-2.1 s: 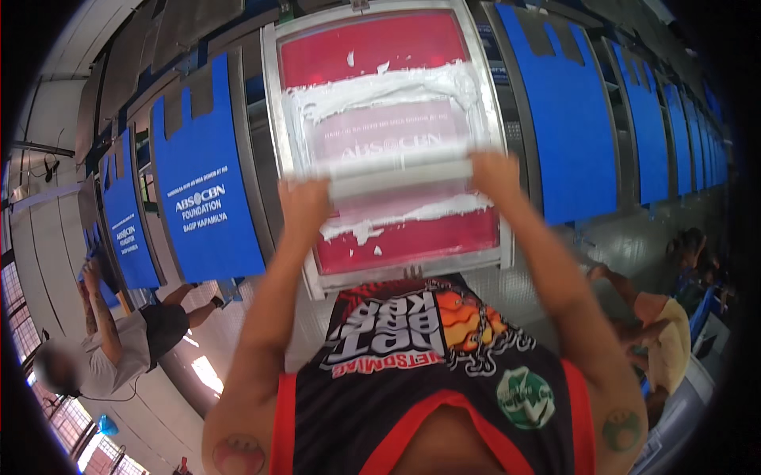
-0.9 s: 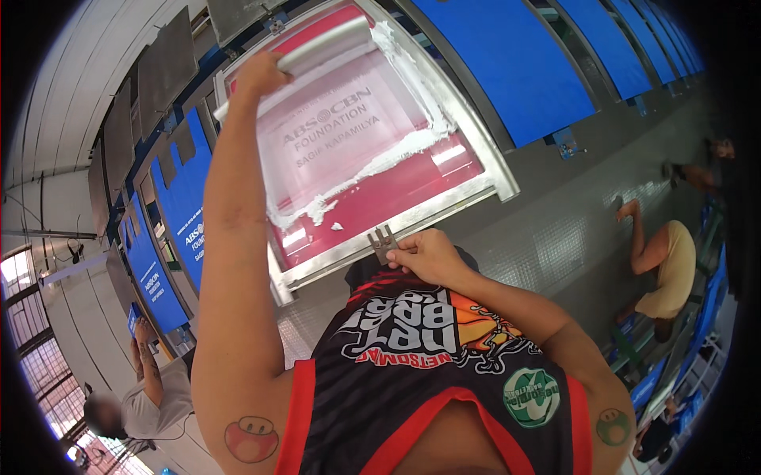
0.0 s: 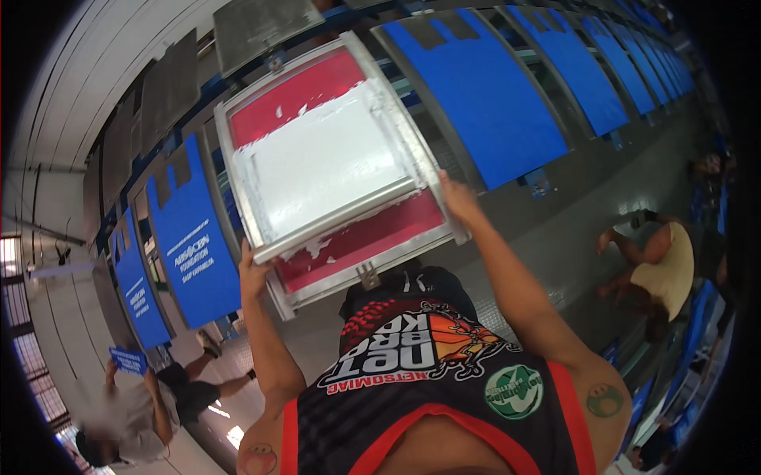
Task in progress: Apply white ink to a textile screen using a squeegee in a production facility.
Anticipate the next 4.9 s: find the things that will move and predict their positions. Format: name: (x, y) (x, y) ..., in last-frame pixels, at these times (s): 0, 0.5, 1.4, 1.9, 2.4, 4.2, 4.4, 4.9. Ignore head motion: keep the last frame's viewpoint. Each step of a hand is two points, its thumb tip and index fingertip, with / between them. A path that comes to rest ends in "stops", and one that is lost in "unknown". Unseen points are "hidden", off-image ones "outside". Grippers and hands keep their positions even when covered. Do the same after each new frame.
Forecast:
metal-handled squeegee: (338, 220) (443, 166) (485, 145) (497, 126) (508, 142) (457, 45) (453, 37) (490, 127)
aluminum printing screen with red mesh: (331, 164) (444, 116) (479, 113) (484, 104) (484, 104) (478, 107) (503, 106) (487, 107)
left hand: (274, 262)/(265, 246) (372, 195)/(357, 178) (437, 174)/(423, 161) (446, 144)/(448, 131) (454, 167)/(457, 156) (454, 61)/(448, 46) (447, 49)/(439, 36) (481, 127)/(483, 119)
right hand: (438, 176)/(446, 186) (544, 153)/(536, 164) (556, 125)/(551, 135) (542, 124)/(534, 113) (549, 125)/(544, 121) (528, 204)/(526, 215) (545, 198)/(539, 207) (519, 203)/(516, 208)

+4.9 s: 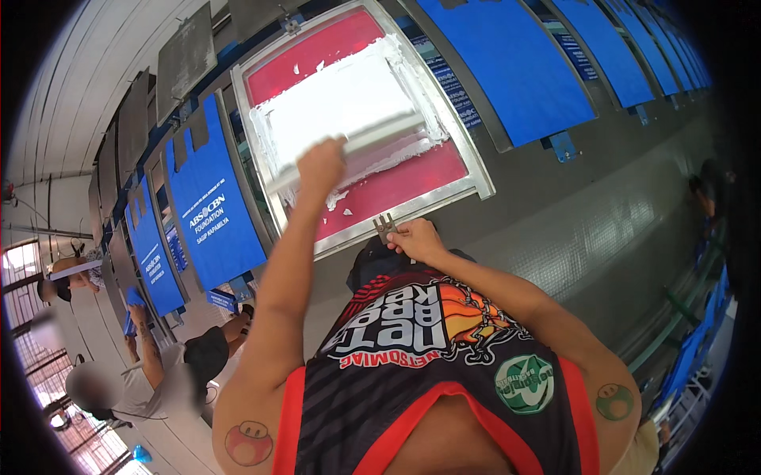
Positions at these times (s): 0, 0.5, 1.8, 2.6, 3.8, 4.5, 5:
metal-handled squeegee: (351, 150) (328, 95) (358, 148) (329, 71) (376, 187) (362, 170) (487, 107)
aluminum printing screen with red mesh: (351, 125) (348, 126) (335, 115) (335, 115) (357, 127) (352, 118) (480, 70)
left hand: (335, 154)/(343, 142) (317, 101)/(322, 91) (303, 181)/(307, 168) (303, 98)/(294, 84) (355, 187)/(362, 173) (297, 211)/(289, 198) (421, 135)/(405, 120)
right hand: (390, 236)/(392, 239) (393, 241)/(396, 245) (413, 118)/(412, 119) (366, 55)/(366, 39) (395, 235)/(396, 241) (469, 127)/(467, 135) (581, 100)/(574, 116)

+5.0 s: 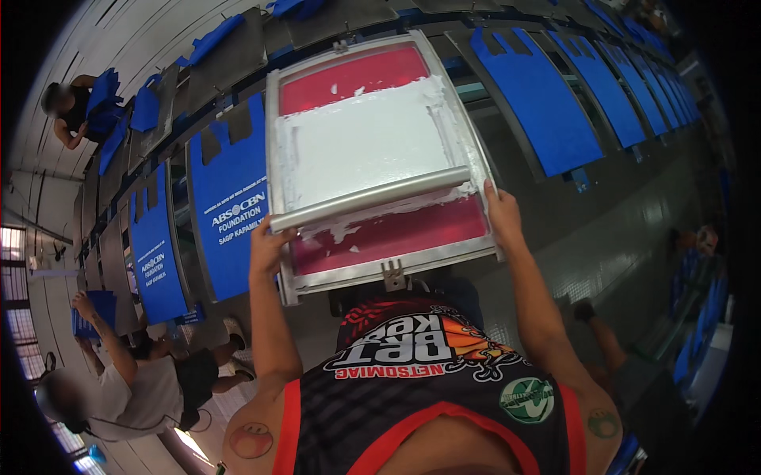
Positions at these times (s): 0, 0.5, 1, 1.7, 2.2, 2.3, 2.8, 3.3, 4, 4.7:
metal-handled squeegee: (371, 198) (400, 182) (394, 188) (400, 185) (407, 196) (400, 186) (401, 177) (389, 141) (401, 164) (373, 102)
aluminum printing screen with red mesh: (371, 157) (389, 150) (376, 156) (386, 159) stops
left hand: (295, 231)/(286, 215) (334, 212)/(326, 203) (342, 217)/(330, 212) (342, 213)/(334, 205) (357, 218)/(361, 206) (344, 204)/(349, 192) (343, 199)/(349, 191) (341, 157)/(342, 160) (348, 181)/(350, 180) (367, 109)/(364, 98)
right hand: (487, 181)/(484, 196) (502, 164)/(499, 179) (488, 185)/(499, 175) (429, 254)/(429, 258) (458, 178)/(448, 159) (457, 181)/(449, 166) (459, 162)/(448, 155) (444, 132)/(441, 124) (459, 156)/(451, 146) (436, 246)/(449, 249)

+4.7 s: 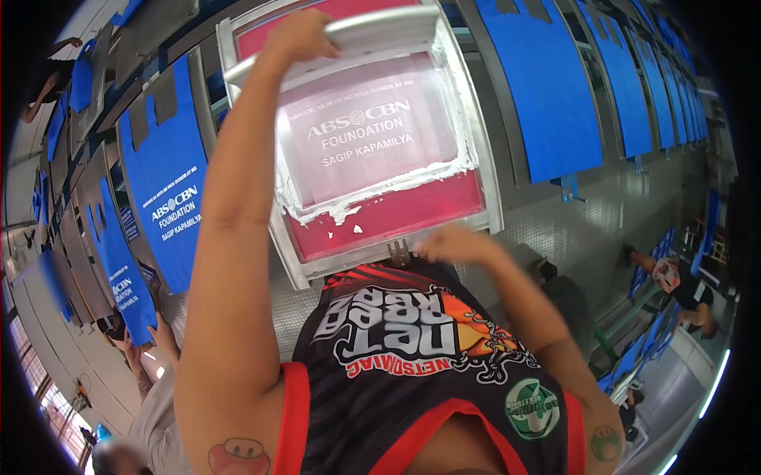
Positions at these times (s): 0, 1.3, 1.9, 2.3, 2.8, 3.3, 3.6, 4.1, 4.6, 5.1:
metal-handled squeegee: (345, 38) (383, 174) (360, 195) (220, 231) (206, 220) (213, 207) (218, 216) (191, 205) (207, 246) (189, 154)
aluminum printing screen with red mesh: (360, 128) (363, 126) (337, 129) (210, 181) (208, 184) (215, 169) (220, 173) (214, 188) stops
left hand: (334, 50)/(331, 31) (315, 214)/(293, 190) (287, 232)/(265, 213) (177, 272)/(168, 259) (165, 258)/(159, 250) (172, 244)/(166, 235) (175, 248)/(171, 238) (157, 227)/(156, 213) (169, 264)/(172, 251) (156, 185)/(155, 174)
right hand: (417, 256)/(433, 252) (410, 249)/(405, 250) (507, 160)/(485, 169) (347, 190)/(351, 201) (315, 202)/(330, 206) (311, 196)/(329, 198) (315, 195)/(335, 195) (248, 188)/(242, 176) (265, 226)/(251, 218) (241, 137)/(241, 125)

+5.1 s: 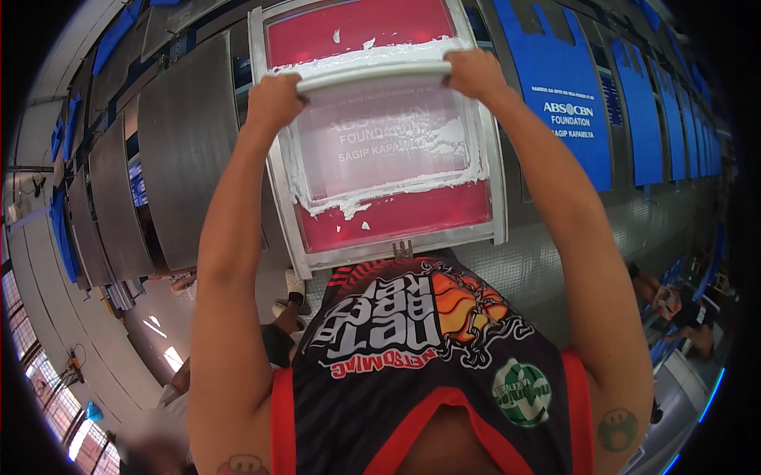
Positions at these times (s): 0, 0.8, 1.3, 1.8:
metal-handled squeegee: (373, 75) (384, 103) (372, 29) (363, 10)
left hand: (299, 98)/(300, 86) (306, 132)/(306, 116) (363, 40)/(361, 16) (357, 29)/(354, 7)
right hand: (450, 81)/(450, 69) (462, 101)/(458, 91) (426, 238)/(438, 242) (412, 277)/(406, 279)

